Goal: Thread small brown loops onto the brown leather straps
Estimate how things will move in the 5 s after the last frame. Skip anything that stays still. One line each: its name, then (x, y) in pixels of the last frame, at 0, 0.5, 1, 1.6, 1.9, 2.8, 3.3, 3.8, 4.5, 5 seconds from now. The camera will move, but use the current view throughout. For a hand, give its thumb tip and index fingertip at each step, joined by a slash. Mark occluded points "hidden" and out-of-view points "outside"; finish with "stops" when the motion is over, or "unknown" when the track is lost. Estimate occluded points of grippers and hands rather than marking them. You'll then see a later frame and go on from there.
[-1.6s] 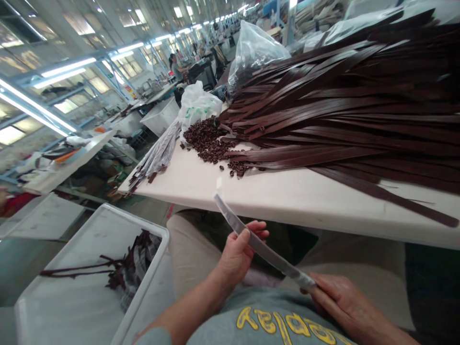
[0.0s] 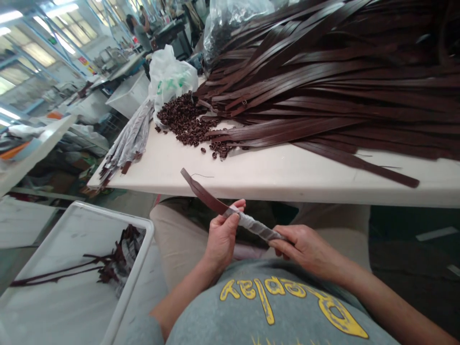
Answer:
brown leather strap: (272, 235) (288, 242) (325, 242) (325, 243) (322, 240) (292, 213) (294, 215) (329, 215) (323, 226) (327, 231)
translucent protective sleeve: (255, 227) (279, 235) (304, 240) (347, 248) (346, 247) hidden hidden (354, 223) (351, 237) (352, 240)
small brown loop: hidden hidden hidden hidden hidden (214, 152) (214, 151) (240, 181) (255, 206) (249, 208)
left hand: (241, 213)/(243, 210) (243, 210)/(253, 204) (245, 212)/(239, 196) (259, 215)/(247, 195) (255, 221)/(250, 200) (214, 163)/(217, 163) (213, 156)/(213, 156) (241, 187)/(240, 178) (255, 212)/(257, 203) (249, 210)/(252, 205)
right hand: (270, 239)/(279, 252) (284, 241)/(287, 255) unknown

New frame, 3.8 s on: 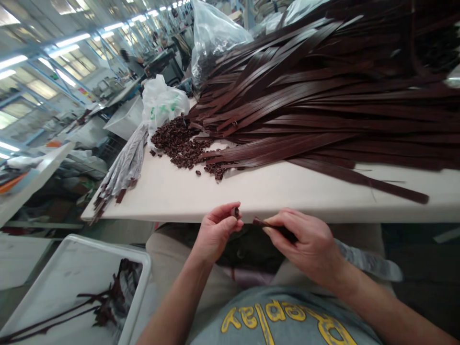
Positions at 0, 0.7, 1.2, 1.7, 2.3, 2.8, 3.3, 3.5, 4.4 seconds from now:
brown leather strap: (338, 249) (334, 262) (339, 266) (340, 268) (273, 258) (280, 261) (282, 263) (289, 266) (291, 266)
translucent protective sleeve: (368, 262) (369, 278) (370, 278) (369, 280) (373, 287) (372, 291) (370, 283) (375, 286) (273, 256)
small brown loop: (236, 212) (256, 240) (249, 241) (256, 243) (267, 257) (268, 257) (272, 261) (271, 262) (225, 224)
left hand: (238, 219)/(236, 205) (257, 246)/(258, 233) (250, 243)/(253, 235) (256, 246)/(258, 238) (271, 265)/(272, 251) (271, 263)/(271, 251) (274, 268)/(274, 255) (274, 272)/(275, 258) (237, 246)/(239, 223)
right hand: (269, 226)/(266, 231) (264, 242)/(261, 247) (267, 249)/(267, 247) (266, 250)/(263, 248) (270, 260)/(280, 270) (278, 261)/(286, 271) (273, 264)/(281, 267) (285, 269)/(286, 269) (296, 270)/(311, 286)

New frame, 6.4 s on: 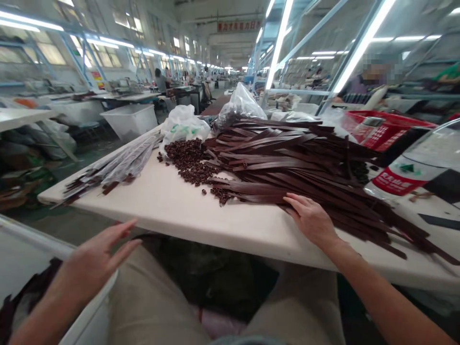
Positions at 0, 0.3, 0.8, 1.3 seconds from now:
brown leather strap: (287, 200) (291, 200) (308, 248) (321, 307)
left hand: (141, 241)/(135, 224) (215, 255)/(219, 242) (253, 247)/(256, 221) (251, 278)/(248, 261)
right hand: (291, 210)/(284, 202) (290, 199)/(290, 199) (339, 257)/(313, 247) (327, 318)/(311, 290)

